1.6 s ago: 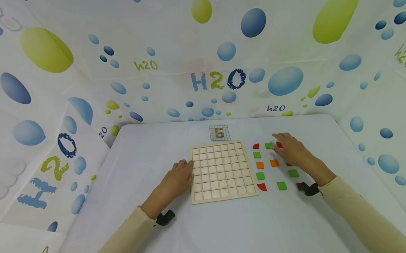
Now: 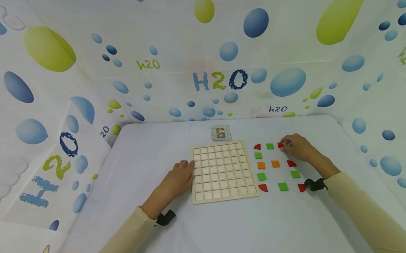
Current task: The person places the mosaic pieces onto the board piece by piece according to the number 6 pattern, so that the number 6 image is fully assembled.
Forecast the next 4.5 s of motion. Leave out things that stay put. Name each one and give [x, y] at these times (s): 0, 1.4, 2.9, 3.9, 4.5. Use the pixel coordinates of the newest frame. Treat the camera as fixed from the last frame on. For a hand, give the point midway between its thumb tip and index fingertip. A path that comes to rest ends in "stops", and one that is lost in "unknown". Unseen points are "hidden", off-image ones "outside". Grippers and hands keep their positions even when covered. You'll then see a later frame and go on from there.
red quarter-circle tile: [281, 145] [264, 143] [229, 150] [226, 153] [226, 153]
right hand: [276, 146] [259, 145] [223, 152] [220, 155] [220, 155]

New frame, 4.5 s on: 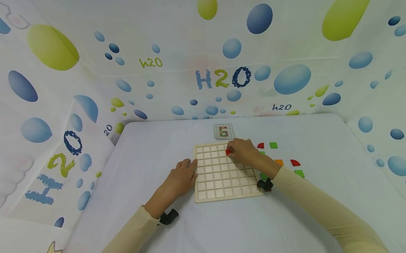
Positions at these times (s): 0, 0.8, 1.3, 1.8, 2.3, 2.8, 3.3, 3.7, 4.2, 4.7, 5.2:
green square tile: [273, 145] [273, 145] [273, 145] [274, 145] [273, 145] [273, 144] [264, 142] [255, 144] [244, 147] [233, 149] [225, 151]
right hand: [223, 155] [241, 142] [263, 141] [268, 146] [268, 146] [267, 144] [259, 143] [250, 146] [239, 148] [228, 151] [220, 153]

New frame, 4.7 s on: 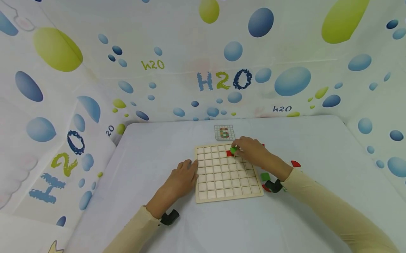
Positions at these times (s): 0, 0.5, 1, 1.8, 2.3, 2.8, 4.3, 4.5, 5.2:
green square tile: [233, 150] [226, 152] [224, 153] stops
right hand: [228, 152] [221, 154] [218, 155] [218, 155] [218, 155] [220, 152] [257, 147] stops

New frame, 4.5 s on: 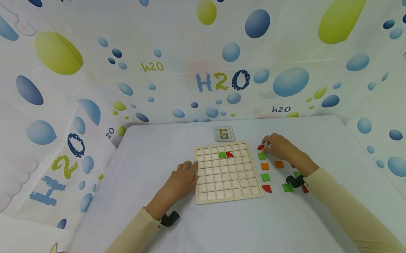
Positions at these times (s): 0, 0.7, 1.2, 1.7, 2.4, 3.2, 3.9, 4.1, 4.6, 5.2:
red quarter-circle tile: [261, 148] [261, 147] [259, 146] [247, 146] [227, 150] [216, 155] stops
right hand: [257, 148] [257, 147] [255, 147] [243, 147] [223, 151] [211, 156] [211, 157] [211, 157] [212, 156] [226, 147]

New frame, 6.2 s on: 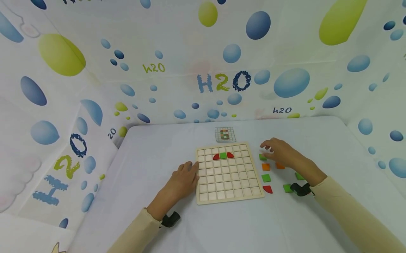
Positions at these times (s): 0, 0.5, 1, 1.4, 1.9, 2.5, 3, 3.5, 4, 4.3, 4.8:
green square tile: [263, 157] [263, 157] [263, 156] [262, 156] [259, 153] [242, 158] [230, 160] [222, 163] [219, 163] stops
right hand: [257, 153] [258, 157] [258, 158] [258, 157] [255, 154] [237, 158] [225, 160] [217, 164] [215, 165] stops

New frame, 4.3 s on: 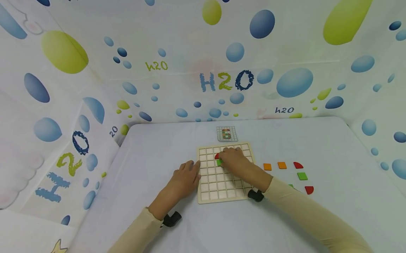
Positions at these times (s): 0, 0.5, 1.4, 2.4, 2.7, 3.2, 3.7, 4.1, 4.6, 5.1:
right hand: [215, 164] [214, 163] [214, 164] [214, 164] [224, 161] [247, 156] [260, 163] [263, 167] stops

